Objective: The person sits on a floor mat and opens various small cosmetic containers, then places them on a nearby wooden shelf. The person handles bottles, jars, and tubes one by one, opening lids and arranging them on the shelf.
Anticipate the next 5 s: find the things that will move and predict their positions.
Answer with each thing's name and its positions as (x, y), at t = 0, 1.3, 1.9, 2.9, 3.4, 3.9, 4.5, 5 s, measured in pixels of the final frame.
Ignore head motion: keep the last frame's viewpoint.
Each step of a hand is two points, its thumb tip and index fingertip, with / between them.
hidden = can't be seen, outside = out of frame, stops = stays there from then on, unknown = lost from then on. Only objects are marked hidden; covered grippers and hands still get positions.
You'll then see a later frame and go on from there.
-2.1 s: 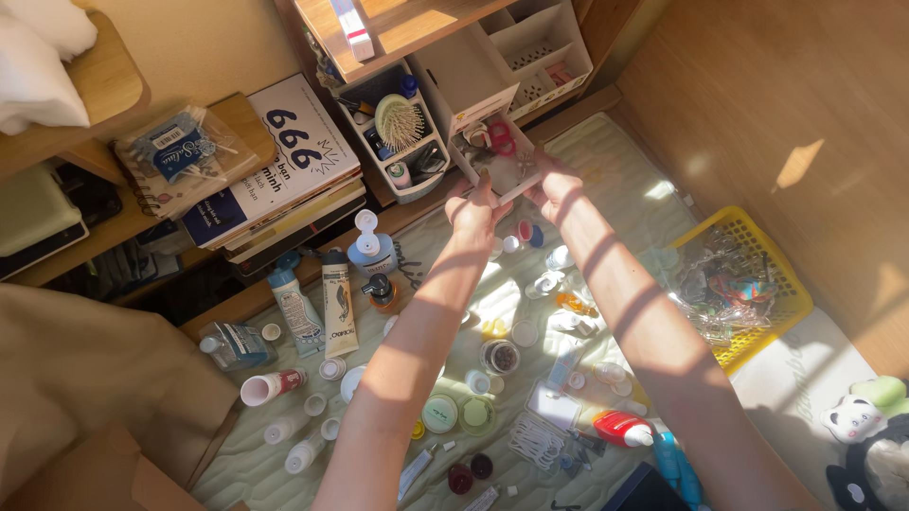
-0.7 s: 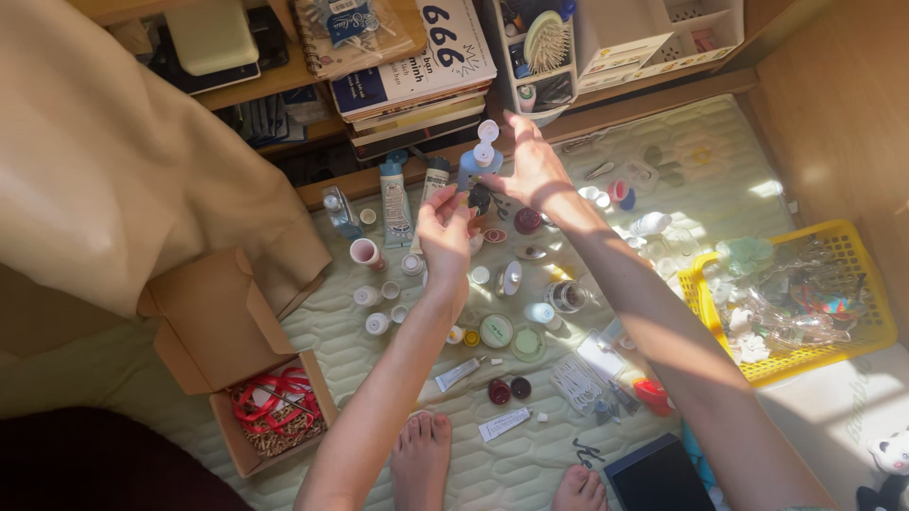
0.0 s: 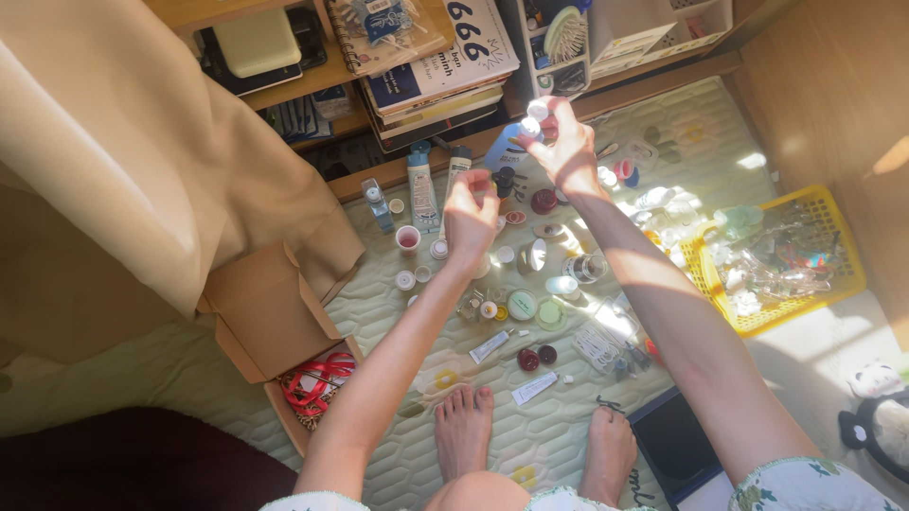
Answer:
blue bottle with white flip cap: (511, 145) (588, 136) (557, 135) outside outside outside stops
orange bottle with black cap: (503, 185) hidden (497, 192) (540, 197) (553, 191) (568, 189) (587, 194) (602, 194)
red packets with white paper slip: hidden hidden hidden outside outside outside outside (770, 26)
left hand: (491, 190)/(483, 174) (589, 160)/(570, 118) (510, 211)/(482, 185) (547, 211)/(528, 188) (563, 208)/(552, 187) (581, 206)/(566, 191) (601, 211)/(590, 193) (611, 216)/(598, 197)
right hand: (519, 139)/(541, 104) (591, 140)/(612, 89) (555, 144)/(570, 110) outside outside outside outside (788, 41)/(771, 41)

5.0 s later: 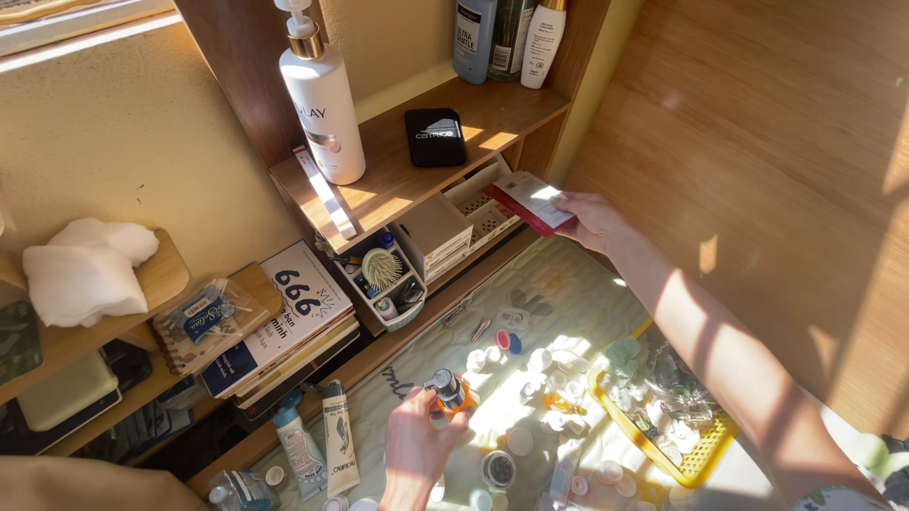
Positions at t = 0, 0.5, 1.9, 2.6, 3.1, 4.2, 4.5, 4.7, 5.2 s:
orange bottle with black cap: (452, 395) (440, 413) (441, 412) (449, 398) (479, 340) (452, 228) (489, 71) (502, 67) (526, 164)
left hand: (466, 415)/(451, 396) (453, 432)/(437, 409) (468, 410)/(447, 378) (471, 414)/(460, 374) (493, 343)/(494, 318) (473, 247)/(434, 206) (449, 234)/(423, 217) (449, 230)/(431, 220) (467, 232)/(454, 228)
right hand: (557, 199)/(548, 199) (505, 119)/(501, 126) (443, 406)/(436, 348) (452, 405)/(458, 365) (488, 345)/(467, 301) (461, 215)/(470, 187) (480, 43)/(504, 18) (517, 41)/(534, 26) (525, 165)/(533, 149)

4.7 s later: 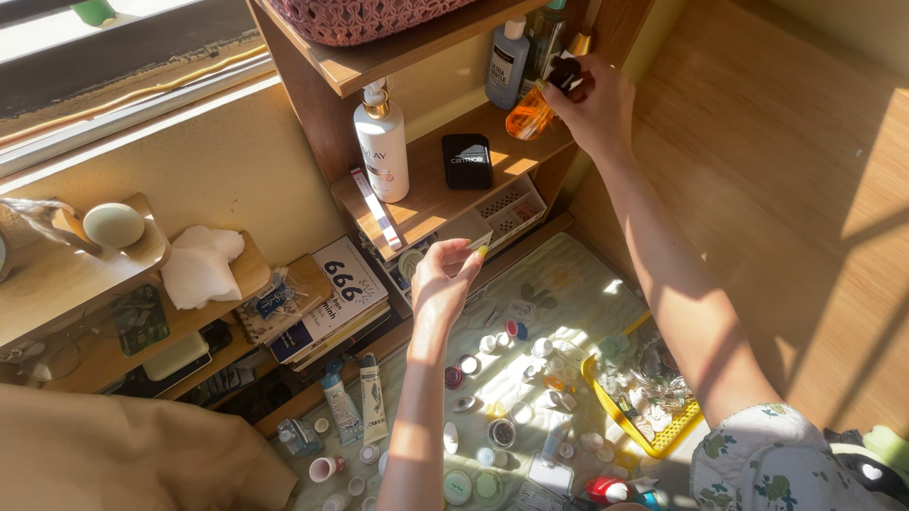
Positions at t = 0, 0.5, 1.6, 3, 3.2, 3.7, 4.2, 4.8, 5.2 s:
orange bottle with black cap: (534, 111) (550, 185) hidden hidden hidden hidden hidden hidden hidden
small white bottle: (487, 343) (487, 343) (487, 343) (459, 396) (463, 386) (485, 386) (489, 404) (503, 408) (502, 409)
small white bottle cap: (503, 339) (503, 339) (503, 339) hidden hidden (483, 401) hidden hidden hidden
left hand: (478, 255)/(463, 243) (494, 256)/(482, 249) (470, 265)/(461, 259) (466, 428)/(455, 398) (470, 423)/(449, 397) (487, 429)/(469, 405) (487, 444)/(472, 422) (495, 447)/(484, 424) (498, 449)/(488, 422)
right hand: (549, 91)/(565, 77) (548, 185)/(557, 172) (514, 280)/(510, 274) (515, 335)/(498, 324) (500, 331)/(486, 325) (483, 413)/(482, 391) (492, 419)/(503, 409) (503, 415)/(515, 420) (511, 440)/(511, 418)

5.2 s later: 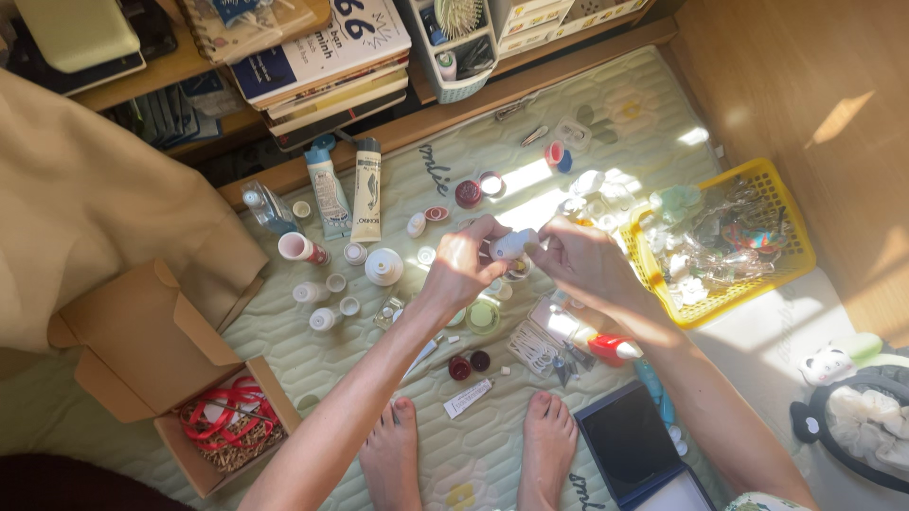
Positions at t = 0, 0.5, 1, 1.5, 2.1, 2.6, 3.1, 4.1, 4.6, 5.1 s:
small white bottle: (511, 246) (515, 243) (539, 224) (554, 209) (579, 20) outside hidden hidden hidden hidden
red cosmetic jar: (469, 193) (469, 193) (469, 193) (469, 193) (469, 193) (469, 193) (469, 193) (481, 179) (524, 184) (533, 204)
dark jar lid with white liner: (491, 185) (491, 185) (491, 185) (491, 185) (491, 185) (491, 185) (491, 185) (519, 167) (566, 175) (553, 204)
left hand: (511, 266)/(507, 234) (534, 253)/(515, 228) (560, 225)/(542, 201) (580, 204)/(566, 177) (516, 196)/(491, 145) (483, 215)/(460, 169) (474, 203)/(453, 159) (483, 194)/(468, 169) (531, 209)/(528, 161) (542, 225)/(536, 177)
right hand: (529, 259)/(535, 238) (532, 227)/(544, 222) (577, 198)/(585, 201) (583, 201)/(594, 176) (580, 13)/outside outside outside (510, 180)/(516, 150) (564, 197)/(568, 150) (559, 227)/(548, 183)

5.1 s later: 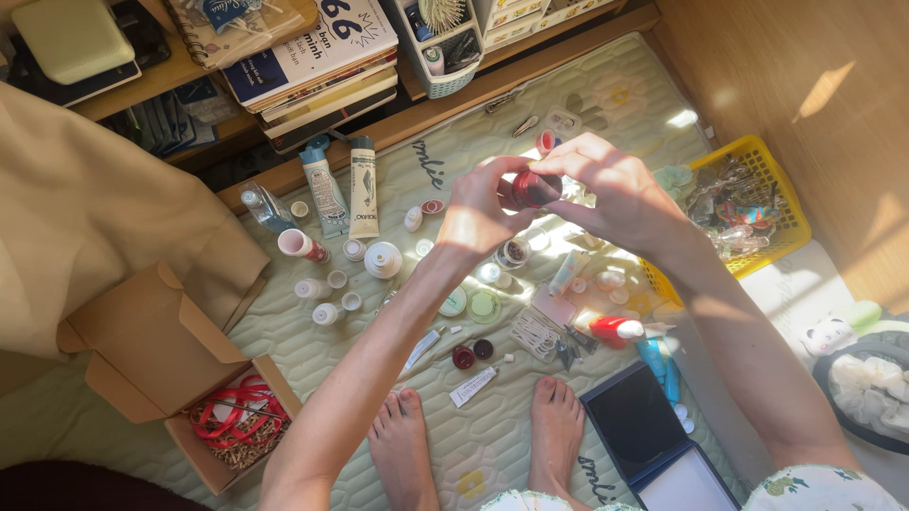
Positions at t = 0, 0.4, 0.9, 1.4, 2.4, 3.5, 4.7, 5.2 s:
red cosmetic jar: (523, 190) (527, 195) (531, 201) (536, 202) (536, 216) hidden hidden hidden
dark jar lid with white liner: (541, 187) (547, 192) (544, 198) (551, 200) (553, 217) hidden hidden hidden
left hand: (534, 212)/(525, 165) (534, 219)/(515, 147) (544, 221)/(533, 155) (548, 227)/(533, 157) (542, 241)/(528, 173) (501, 227)/(473, 176) (543, 238)/(542, 199) (514, 319)/(514, 287)
right hand: (550, 211)/(535, 167) (558, 212)/(540, 176) (550, 198)/(575, 186) (547, 196)/(568, 176) (548, 236)/(553, 198) outside (650, 303)/(651, 290) (494, 358)/(493, 330)

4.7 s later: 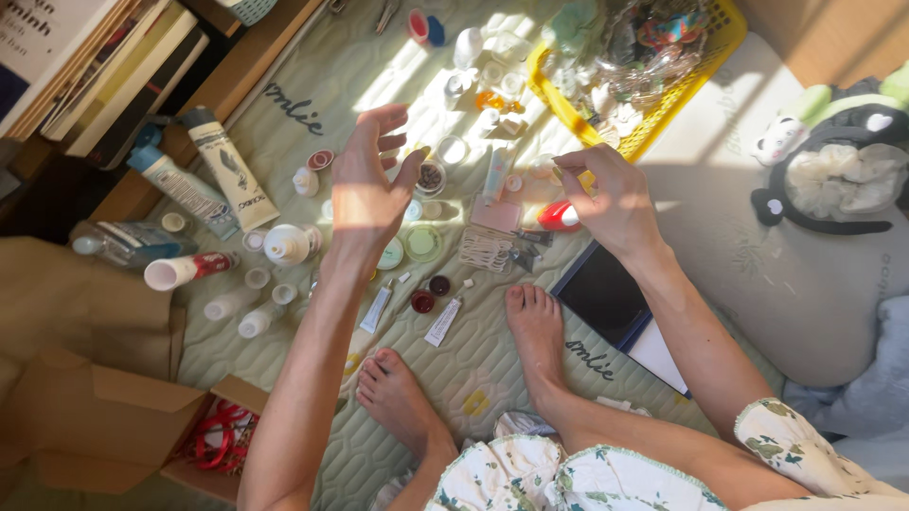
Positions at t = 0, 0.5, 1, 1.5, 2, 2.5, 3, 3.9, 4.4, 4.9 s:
tiny dark red jar: (422, 301) (422, 301) (421, 282) (419, 258) (427, 259) (434, 248) (418, 242) outside hidden hidden
tiny dark round lid: (439, 285) (433, 279) (445, 266) (444, 249) (443, 253) (453, 239) (434, 235) outside hidden hidden
left hand: (420, 156)/(399, 109) (433, 252)/(418, 220) (427, 313)/(415, 287) (429, 276)/(414, 239) (441, 274)/(412, 229) (444, 266)/(414, 217) (433, 257)/(393, 209) (445, 250)/(409, 210) (425, 239)/(405, 210) (382, 223)/(349, 187)
right hand: (566, 177)/(563, 163) (440, 287)/(427, 262) (452, 284)/(438, 259) (453, 268)/(431, 236) (448, 276)/(436, 243) (451, 262)/(472, 230) (447, 260)/(427, 230) outside outside outside

